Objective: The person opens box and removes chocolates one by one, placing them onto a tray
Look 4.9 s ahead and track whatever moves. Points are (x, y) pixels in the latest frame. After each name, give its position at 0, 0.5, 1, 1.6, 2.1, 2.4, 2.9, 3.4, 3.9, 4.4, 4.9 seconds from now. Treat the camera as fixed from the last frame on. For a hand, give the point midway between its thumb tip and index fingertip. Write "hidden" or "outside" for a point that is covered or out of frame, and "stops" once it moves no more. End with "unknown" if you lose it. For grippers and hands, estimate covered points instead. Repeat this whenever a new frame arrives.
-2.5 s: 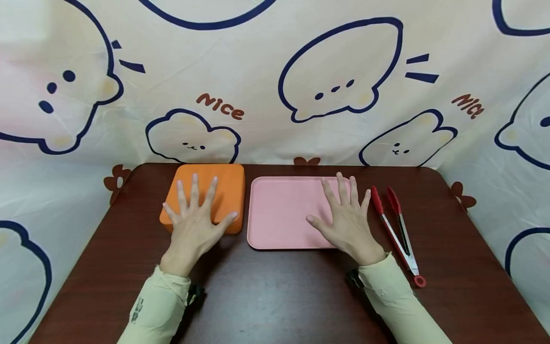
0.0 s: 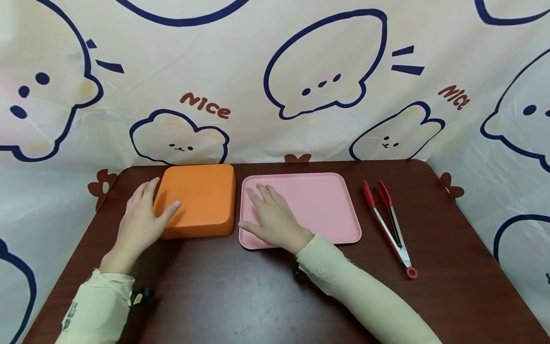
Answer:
left hand: (163, 189) (166, 203) (159, 213) (160, 214) (160, 213) (161, 213) (162, 214) (162, 213) (161, 209) (160, 206) (158, 198)
right hand: (238, 205) (219, 207) (220, 209) (217, 213) (218, 210) (218, 210) (218, 215) (220, 208) (218, 204) (220, 202) (219, 194)

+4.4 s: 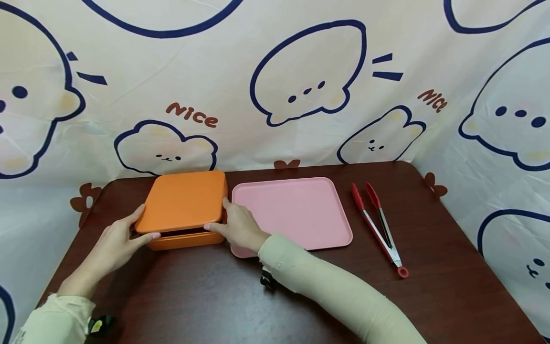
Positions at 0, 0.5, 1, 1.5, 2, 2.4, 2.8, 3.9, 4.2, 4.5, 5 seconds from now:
orange box lid: (183, 201) (181, 196) (181, 194) (180, 193) (182, 185) (182, 188) (188, 200) (188, 243) (185, 259) (182, 273) (180, 287)
left hand: (148, 218) (146, 210) (145, 206) (145, 202) (134, 190) (131, 199) (137, 209) (141, 238) (141, 247) (137, 257) (132, 273)
right hand: (209, 210) (208, 203) (209, 200) (209, 197) (212, 188) (220, 195) (227, 203) (227, 241) (226, 256) (223, 270) (220, 281)

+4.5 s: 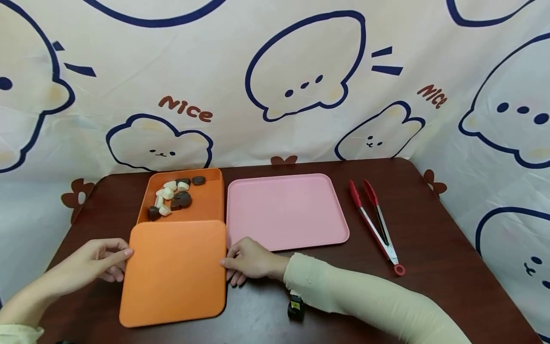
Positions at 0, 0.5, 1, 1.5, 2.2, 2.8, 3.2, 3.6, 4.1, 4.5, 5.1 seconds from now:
orange box lid: (175, 271) (173, 285) stops
red and steel tongs: (376, 226) (376, 226) (376, 226) (376, 226) (376, 226) (376, 226) (376, 225) (378, 222) (382, 204) (369, 193) (318, 190)
left hand: (129, 255) (123, 271) (129, 265) (133, 259) (120, 212) (132, 194) (138, 196) (136, 199) (138, 198) (141, 201) (141, 203)
right hand: (217, 269) (213, 280) (213, 276) (212, 272) (275, 235) (346, 209) (368, 217) (371, 227) (379, 209) (366, 198) (314, 194)

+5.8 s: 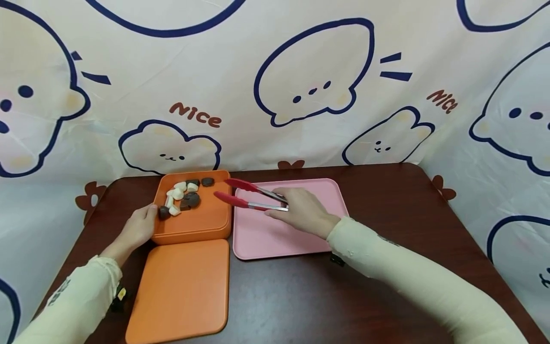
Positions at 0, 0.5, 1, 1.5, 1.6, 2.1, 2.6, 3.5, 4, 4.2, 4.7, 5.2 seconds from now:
red and steel tongs: (265, 200) (242, 205) (225, 206) (223, 202) (223, 201) (222, 202) (227, 198) (290, 199) (286, 202) (287, 201) (288, 197) (260, 190)
round dark chocolate: (194, 202) (194, 202) (194, 202) (195, 201) (195, 201) (196, 200) (189, 191) (251, 187) (248, 193) stops
right hand: (263, 207) (240, 210) (226, 211) (223, 207) (224, 205) (225, 201) (226, 203) (287, 206) (284, 210) (284, 208) (285, 203) (259, 192)

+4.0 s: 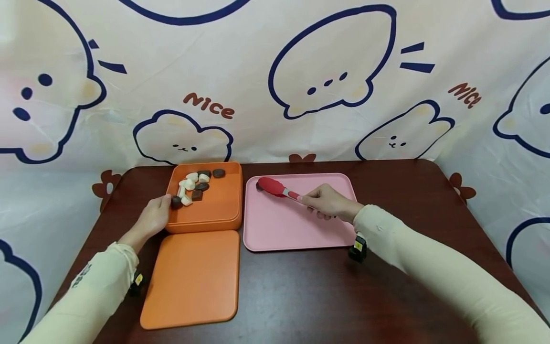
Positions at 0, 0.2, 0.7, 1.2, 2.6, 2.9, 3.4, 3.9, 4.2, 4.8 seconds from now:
red and steel tongs: (298, 197) (299, 196) (300, 192) (273, 184) (240, 176) (240, 177) (244, 181) (251, 182) (260, 184) (294, 188)
oval dark chocolate: (218, 173) (218, 173) (218, 173) (218, 173) (216, 180) (215, 181) (215, 180) (214, 175) (217, 175) (249, 174)
right hand: (295, 204) (296, 202) (296, 198) (270, 186) (237, 182) (235, 186) (240, 186) (248, 187) (256, 187) (286, 192)

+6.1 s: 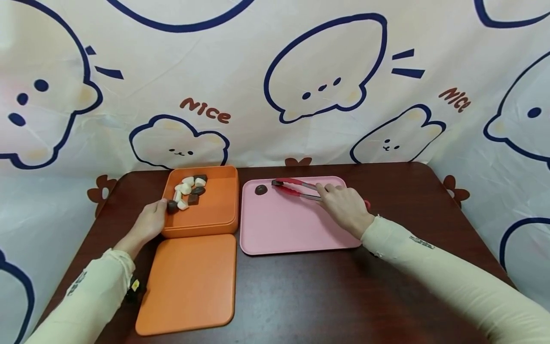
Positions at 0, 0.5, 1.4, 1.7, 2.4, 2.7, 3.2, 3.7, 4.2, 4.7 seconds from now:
red and steel tongs: (315, 193) (318, 197) (312, 197) (305, 195) (273, 192) (264, 190) (248, 195) (238, 199) (232, 201) (228, 199)
right hand: (314, 197) (314, 202) (306, 204) (299, 202) (268, 194) (260, 193) (244, 199) (237, 205) (232, 208) (227, 205)

